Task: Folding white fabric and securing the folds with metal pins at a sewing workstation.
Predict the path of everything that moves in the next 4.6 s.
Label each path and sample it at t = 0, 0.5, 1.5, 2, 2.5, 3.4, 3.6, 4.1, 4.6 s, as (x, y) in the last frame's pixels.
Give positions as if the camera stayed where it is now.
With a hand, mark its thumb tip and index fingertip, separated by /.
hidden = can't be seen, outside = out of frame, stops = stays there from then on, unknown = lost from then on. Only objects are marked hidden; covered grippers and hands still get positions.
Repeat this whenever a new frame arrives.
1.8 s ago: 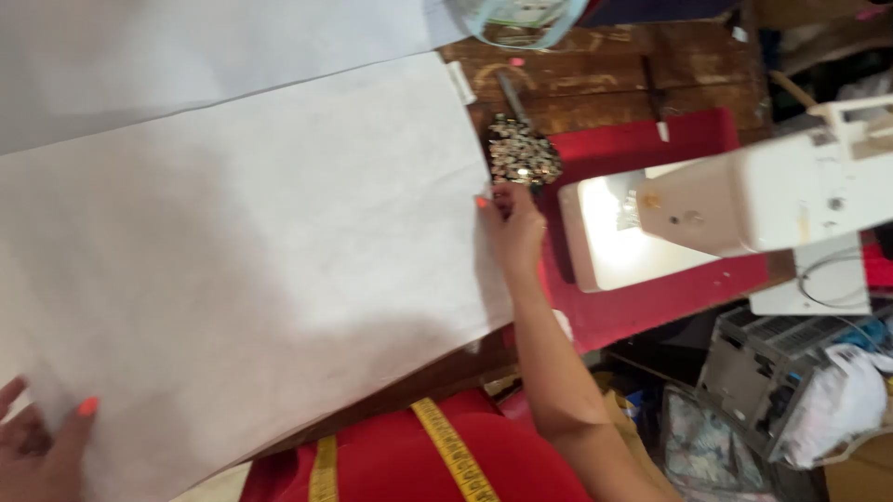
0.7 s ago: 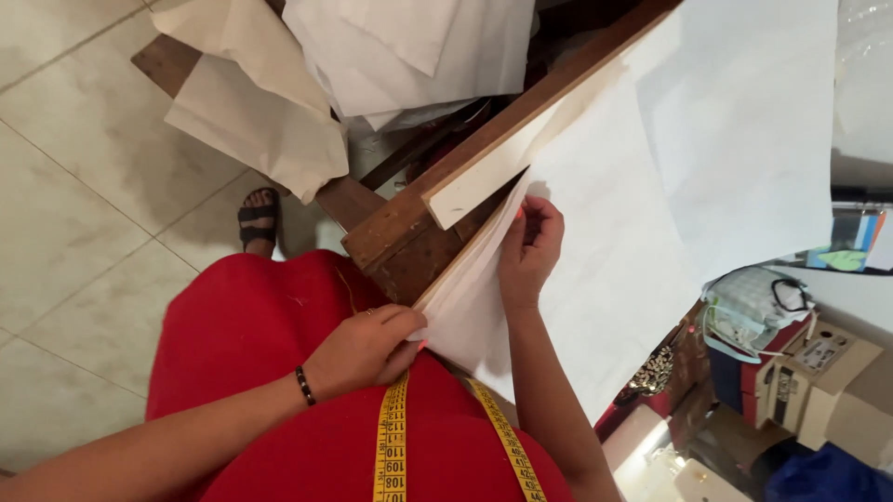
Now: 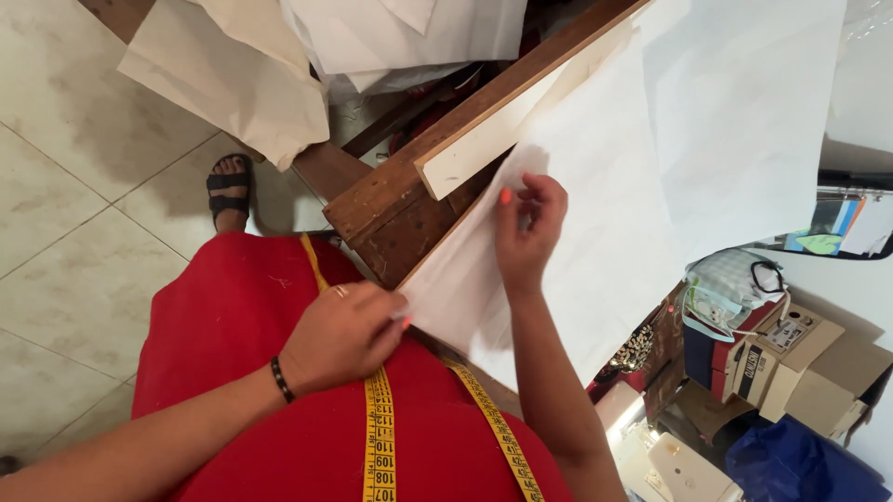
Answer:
white fabric piece: (579, 244) (552, 259) (542, 285) (550, 281) (538, 254) (531, 239) (558, 259) (561, 256) (593, 264)
left hand: (402, 324)/(407, 309) (405, 326)/(402, 303) (405, 316)/(404, 285) (408, 324)/(401, 293) (386, 318)/(369, 280) (308, 212)/(275, 211) (376, 287)/(349, 241) (409, 310)/(390, 278) (410, 319)/(425, 303)
right hand: (506, 191)/(525, 178) (471, 251)/(482, 242) (477, 214)/(481, 203) (455, 252)/(453, 242) (534, 356)/(541, 332) (590, 420)/(578, 412) (585, 415)/(579, 411) (569, 405)/(572, 405) (492, 284)/(491, 277)

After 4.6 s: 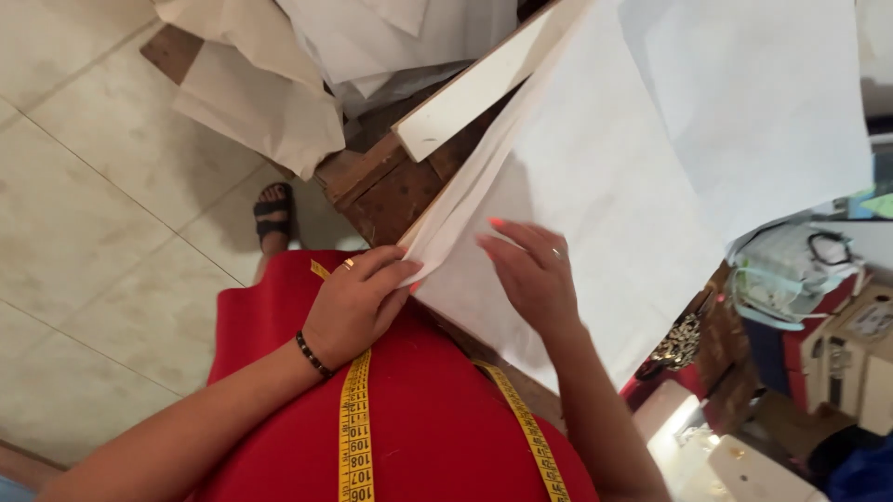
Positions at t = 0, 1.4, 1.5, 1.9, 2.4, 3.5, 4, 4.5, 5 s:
white fabric piece: (586, 216) (503, 229) (501, 222) (506, 219) (515, 211) (507, 251) (509, 237) (508, 234) (503, 230)
left hand: (405, 286)/(417, 268) (375, 288)/(370, 261) (368, 296)/(370, 274) (390, 295)/(392, 275) (399, 282)/(401, 274) (400, 278)/(403, 261) (393, 282)/(385, 273) (394, 276)/(386, 270) (384, 265)/(386, 268)
right hand: (486, 248)/(481, 237) (405, 242)/(388, 222) (404, 258)/(383, 248) (416, 264)/(410, 270) (413, 248)/(410, 245) (425, 239)/(427, 237) (431, 204)/(433, 197) (428, 203)/(435, 199) (430, 196)/(440, 192)

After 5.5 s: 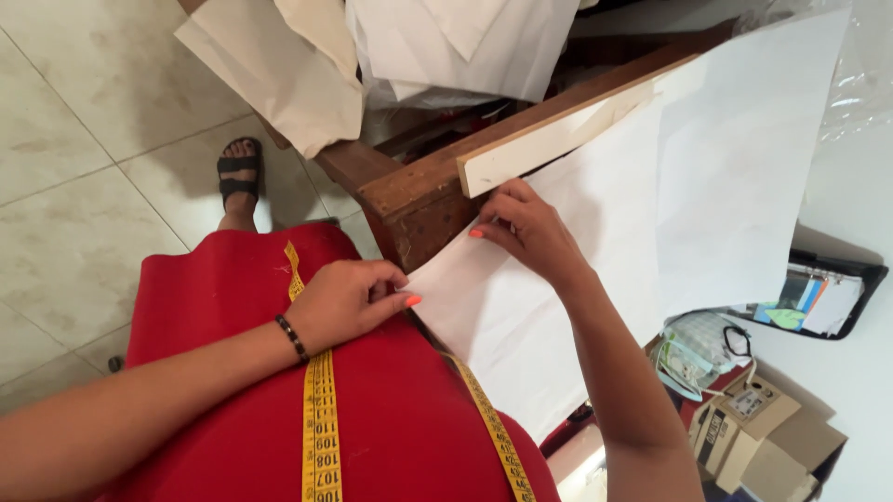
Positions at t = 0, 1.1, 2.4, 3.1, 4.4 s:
white fabric piece: (537, 279) (576, 278) (577, 261) (585, 268) (576, 267)
left hand: (410, 298)/(403, 285) (495, 243)/(495, 235) (508, 240)/(521, 214) (509, 242)/(519, 228) (433, 293)/(428, 289)
right hand: (475, 229)/(483, 223) (545, 202)/(537, 195) (585, 183)/(575, 179) (549, 225)/(552, 212) (560, 199)/(566, 204)

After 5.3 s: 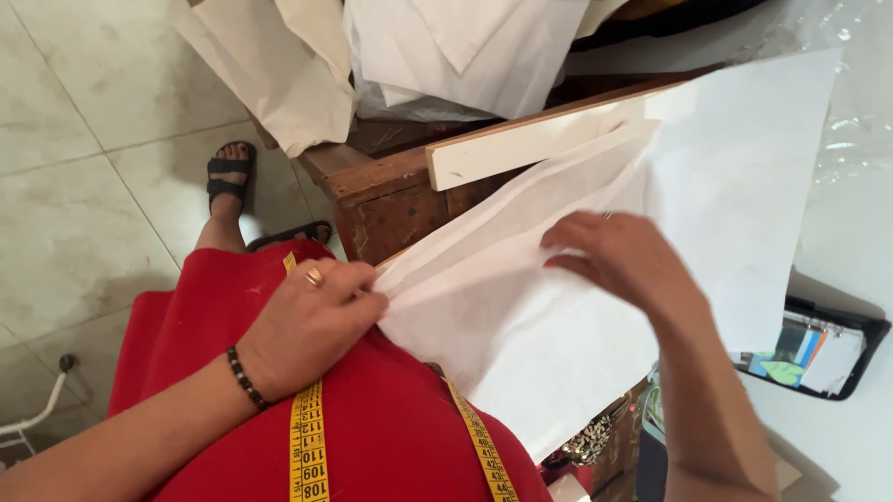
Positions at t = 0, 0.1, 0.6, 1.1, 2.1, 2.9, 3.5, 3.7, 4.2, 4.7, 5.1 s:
white fabric piece: (530, 300) (537, 296) (551, 325) (550, 309) (588, 327) (541, 350) (593, 333) (587, 333) (548, 306) (541, 291) (553, 290)
left hand: (376, 311)/(374, 309) (392, 316)/(390, 317) (385, 321)/(378, 317) (371, 308)/(350, 306) (382, 316)/(371, 294) (345, 291)/(417, 300) (475, 301)/(483, 304) (479, 297)/(482, 309) (413, 247)/(409, 248) (392, 269)/(387, 279) (389, 275)/(391, 270)
right hand: (551, 264)/(550, 247) (534, 281)/(530, 268) (601, 222)/(603, 224) (661, 130)/(666, 142) (447, 340)/(464, 308) (375, 305)/(412, 300) (462, 352)/(469, 355) (453, 356)/(460, 356) (372, 330)/(409, 324) (367, 296)/(377, 310) (394, 329)/(389, 331)

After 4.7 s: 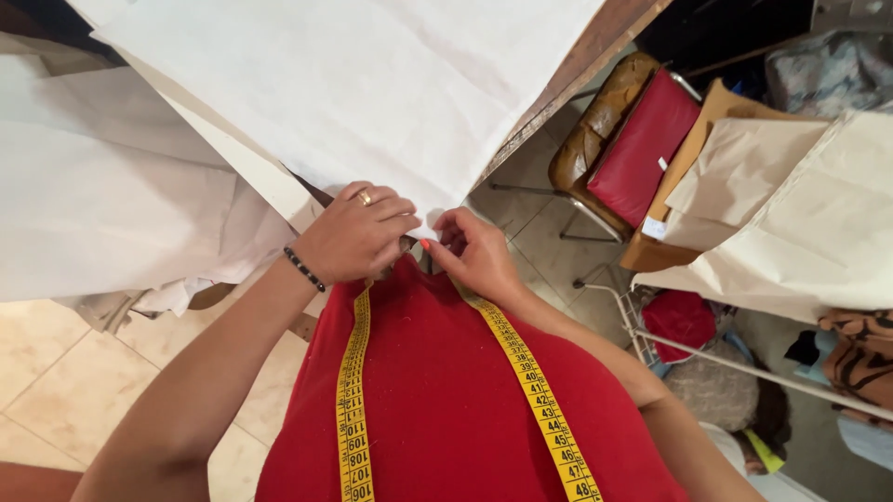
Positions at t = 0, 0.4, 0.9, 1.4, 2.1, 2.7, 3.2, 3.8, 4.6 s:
white fabric piece: (363, 70) (353, 60) (463, 52) (348, 69) (370, 102) (375, 97) (369, 96) (363, 113) (361, 143)
left hand: (400, 236)/(413, 225) (411, 220)/(407, 217) (439, 295)/(445, 282) (441, 248)/(405, 259) (463, 220)/(412, 221) (444, 221)/(414, 206) (433, 218)/(420, 211) (435, 227)/(427, 219) (435, 222)/(423, 218)
right hand: (425, 248)/(436, 230) (439, 231)/(443, 230) (453, 215)/(436, 226) (364, 250)/(374, 243) (438, 211)/(432, 204) (418, 177)/(397, 181) (406, 185)/(397, 191) (428, 198)/(412, 204) (419, 214)/(401, 223)

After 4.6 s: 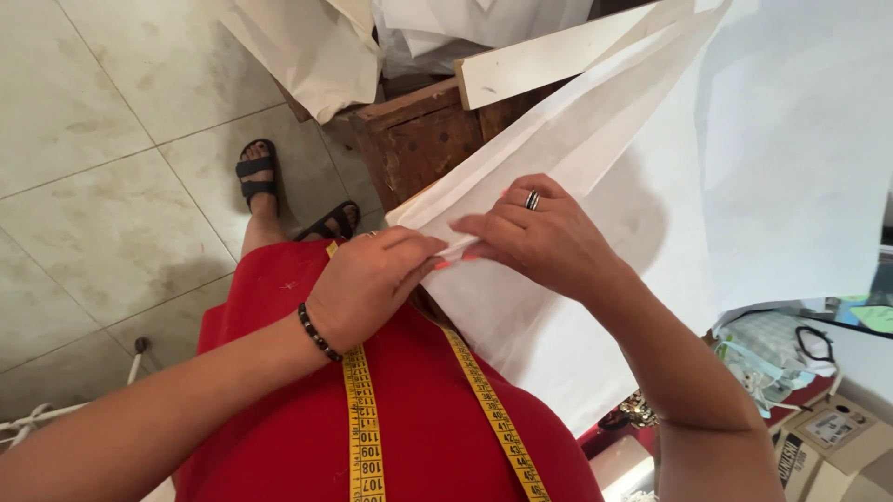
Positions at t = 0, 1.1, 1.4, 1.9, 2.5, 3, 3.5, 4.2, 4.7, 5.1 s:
white fabric piece: (579, 223) (561, 247) (559, 245) (547, 232) (541, 233) (541, 234) (545, 241) (566, 249) (601, 245) (560, 238)
left hand: (441, 263)/(446, 247) (407, 251)/(418, 244) (406, 253)/(417, 246) (404, 244)/(410, 237) (403, 248)/(398, 241) (400, 249)/(402, 248) (396, 242)/(398, 236) (472, 224)/(466, 189) (459, 203)/(464, 171) (434, 196)/(433, 182)
right hand: (464, 249)/(460, 223) (458, 205)/(454, 179) (478, 219)/(485, 200) (510, 166)/(512, 164) (505, 161)/(508, 157) (505, 153)/(508, 152) (508, 142)/(519, 139) (517, 145)/(524, 142) (513, 139)/(525, 130) (593, 241)/(615, 218)

